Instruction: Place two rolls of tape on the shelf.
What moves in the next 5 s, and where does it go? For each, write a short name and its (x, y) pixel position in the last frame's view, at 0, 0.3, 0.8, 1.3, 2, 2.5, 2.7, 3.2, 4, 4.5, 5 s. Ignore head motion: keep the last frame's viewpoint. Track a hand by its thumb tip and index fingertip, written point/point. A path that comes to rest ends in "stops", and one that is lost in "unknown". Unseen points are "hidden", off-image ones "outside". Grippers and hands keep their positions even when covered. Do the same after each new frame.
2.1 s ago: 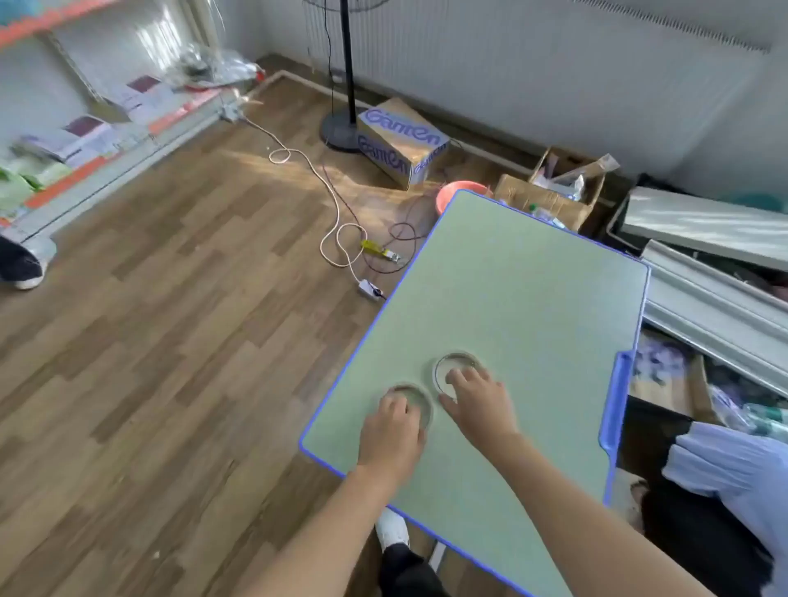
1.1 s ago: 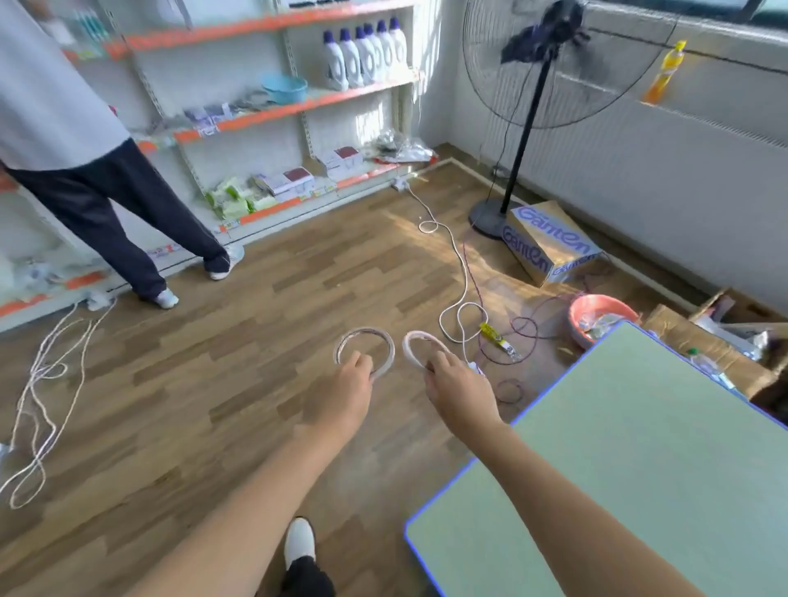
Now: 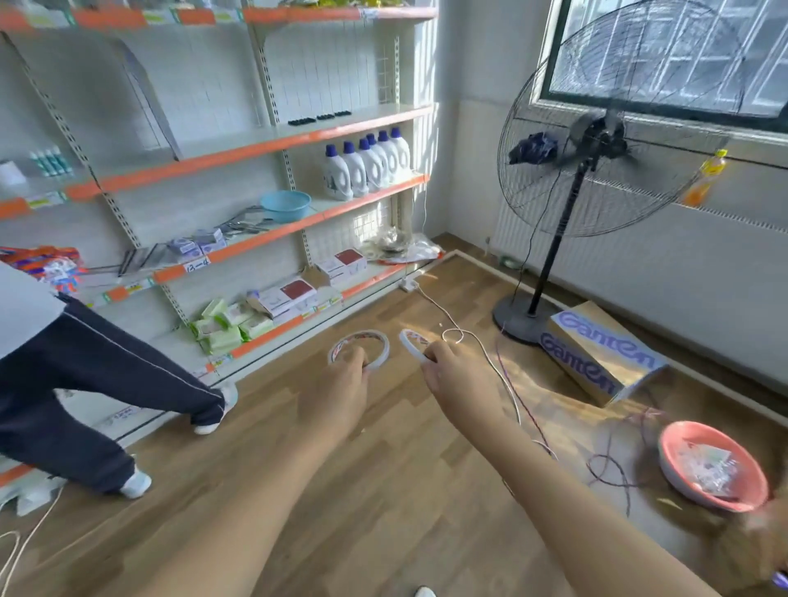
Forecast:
white tape roll: (359, 351) (358, 265) (340, 173) (359, 133) (348, 106) (353, 109) (357, 111) (370, 115) stops
white tape roll: (419, 346) (406, 258) (377, 169) (390, 129) (372, 110) (373, 104) (375, 107) (382, 109) (367, 109) stops
left hand: (367, 360)/(359, 365) (364, 276)/(357, 281) (345, 182)/(340, 184) (363, 139)/(359, 140) (352, 108)/(350, 110) (356, 110)/(354, 112) (360, 113)/(359, 114) (373, 115)/(372, 116) (362, 117)/(360, 122) stops
right hand: (430, 355)/(435, 353) (414, 270)/(418, 269) (384, 178)/(384, 181) (390, 140)/(392, 139) (374, 115)/(376, 115) (376, 108)/(377, 109) (378, 109)/(379, 110) (386, 112)/(387, 113) (373, 111)/(372, 112) (375, 109)/(370, 108) (375, 119)/(376, 119)

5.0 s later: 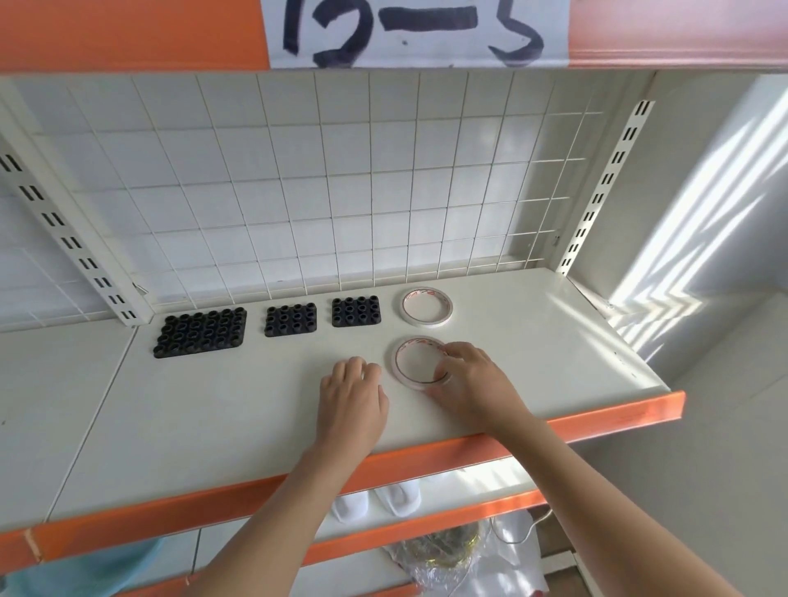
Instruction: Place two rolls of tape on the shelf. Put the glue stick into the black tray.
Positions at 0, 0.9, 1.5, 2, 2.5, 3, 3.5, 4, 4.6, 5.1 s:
white tape roll: (420, 362) (424, 301) stops
left hand: (374, 389)/(370, 387) (371, 393)/(370, 388) (373, 390)/(370, 387) (373, 390)/(370, 388) (376, 383)/(374, 370) (302, 357)/(305, 370) unknown
right hand: (428, 388)/(439, 378) (429, 319)/(437, 313) (430, 324)/(440, 316) (428, 324)/(440, 316) (435, 330)/(444, 312) (367, 357)/(377, 320) (38, 424)/(146, 210) unknown

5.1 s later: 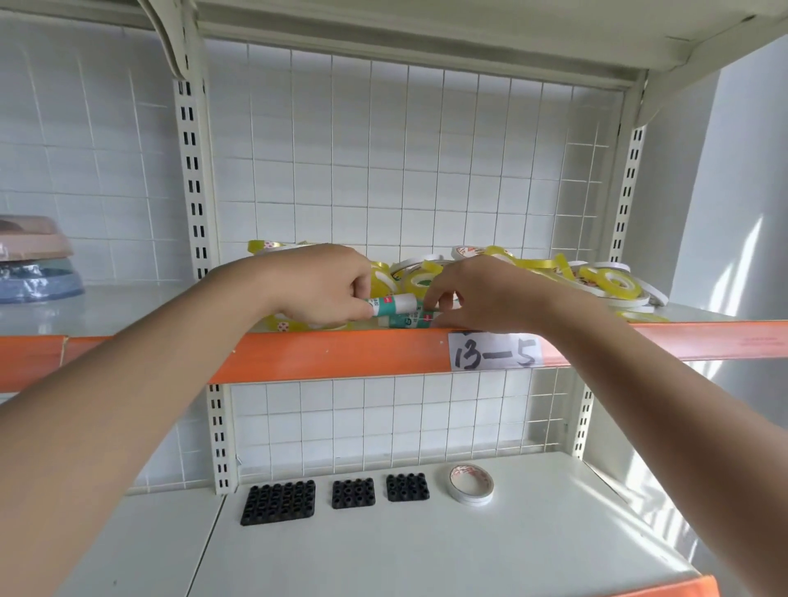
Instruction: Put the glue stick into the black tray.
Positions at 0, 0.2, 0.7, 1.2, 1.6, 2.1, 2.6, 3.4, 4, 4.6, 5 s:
green and white glue stick: (411, 320) (416, 310) (472, 363) (445, 541) (406, 558) (390, 538) (398, 529) (355, 478) (339, 469) stops
green and white glue stick: (392, 305) (384, 285) (411, 328) (386, 576) (351, 575) (354, 546) stops
left hand: (374, 303)/(359, 306) (372, 288)/(364, 284) (418, 358)/(409, 344) outside/(387, 591) outside/(347, 591) (354, 560)/(349, 550) (351, 548)/(346, 540) (312, 572)/(309, 570) stops
right hand: (427, 314)/(420, 302) (432, 309)/(430, 302) (478, 358)/(478, 349) (457, 520)/(453, 533) (401, 567)/(410, 547) (376, 538)/(381, 537) (396, 529)/(404, 503) (362, 473)/(361, 467) (343, 460)/(344, 452) (338, 452)/(340, 454) (349, 468)/(348, 468)

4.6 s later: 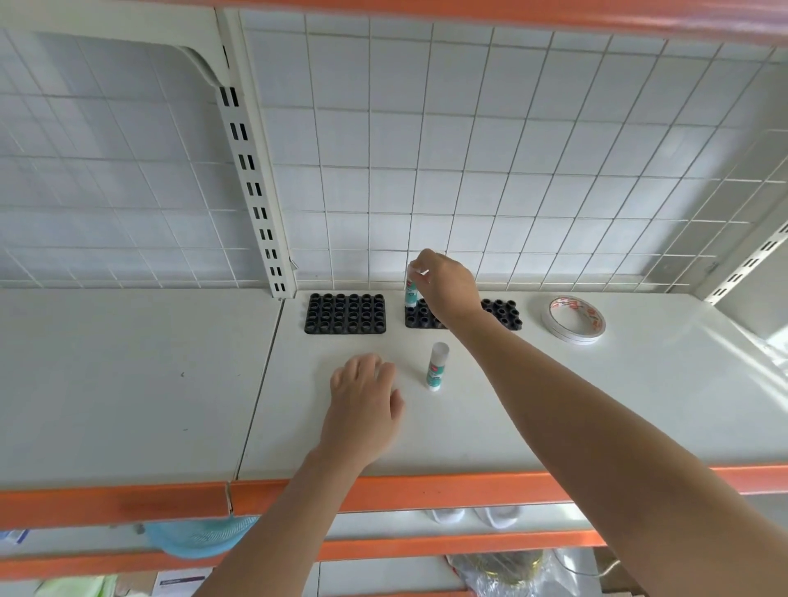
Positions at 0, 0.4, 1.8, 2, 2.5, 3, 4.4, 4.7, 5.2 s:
green and white glue stick: (437, 367) (437, 367) (436, 289) (430, 291) (424, 290) (425, 289) hidden (429, 291) (429, 291)
left hand: (389, 392)/(384, 389) (390, 391)/(386, 388) (391, 394)/(387, 386) (390, 394)/(386, 386) (390, 395)/(386, 389) (390, 395)/(388, 389) (692, 365)/(637, 382) unknown
right hand: (416, 269)/(417, 270) (434, 290)/(431, 288) (442, 282)/(445, 281) (439, 287)/(439, 283) (425, 273)/(430, 273) (428, 276)/(430, 272) (644, 388)/(632, 273) unknown

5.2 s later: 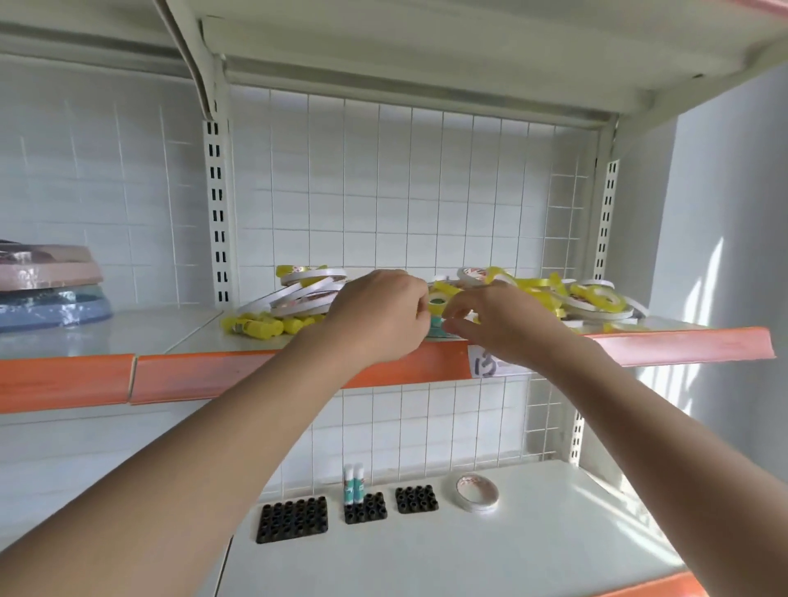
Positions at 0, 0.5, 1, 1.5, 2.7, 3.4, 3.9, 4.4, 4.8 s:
green and white glue stick: (440, 327) (451, 329) (445, 328) (445, 314) (432, 539) (412, 534) (389, 491) (371, 480) (368, 478)
green and white glue stick: hidden (440, 312) (420, 322) (400, 285) (396, 552) stops
left hand: (424, 303)/(420, 310) (436, 325)/(428, 332) (424, 322)/(417, 322) (404, 294)/(402, 288) (396, 558)/(391, 545) (393, 568)/(387, 552) (368, 574)/(367, 575) stops
right hand: (442, 318)/(443, 315) (453, 307)/(442, 310) (438, 332)/(436, 318) (456, 307)/(453, 295) (433, 534)/(435, 531) (410, 538)/(412, 521) (393, 490)/(396, 478) (377, 475)/(378, 470) (384, 472)/(372, 465)

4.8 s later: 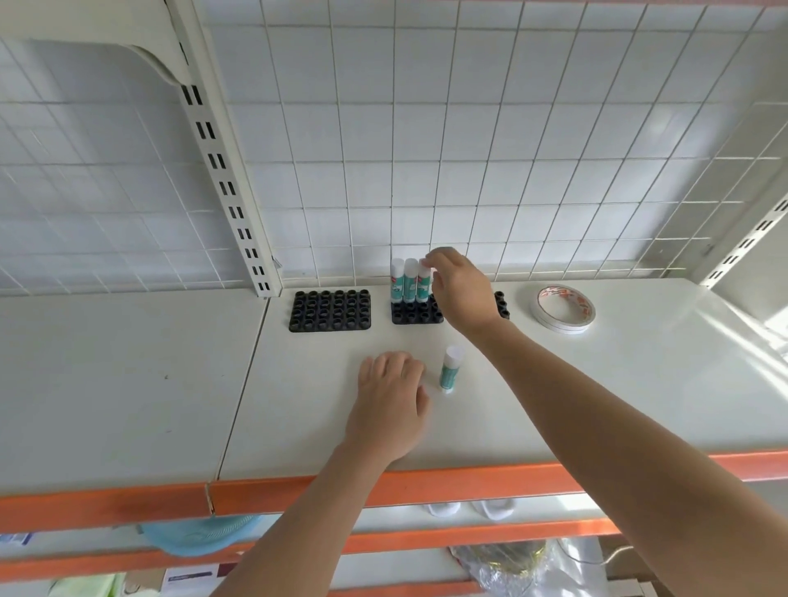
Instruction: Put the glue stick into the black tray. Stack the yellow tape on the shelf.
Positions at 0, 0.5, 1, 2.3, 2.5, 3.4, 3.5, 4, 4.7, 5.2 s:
green and white glue stick: (449, 369) (449, 369) (449, 369) (437, 281) stops
left hand: (416, 388)/(419, 380) (416, 387)/(418, 379) (415, 388)/(415, 380) (416, 388)/(416, 381) (415, 389)/(414, 383) (475, 360)/(460, 365) (546, 352)/(521, 360) unknown
right hand: (444, 274)/(429, 263) (450, 283)/(436, 262) (456, 367)/(468, 354) (447, 273)/(442, 266) (454, 274)/(442, 265) (524, 307)/(517, 256) (588, 314)/(578, 248) unknown

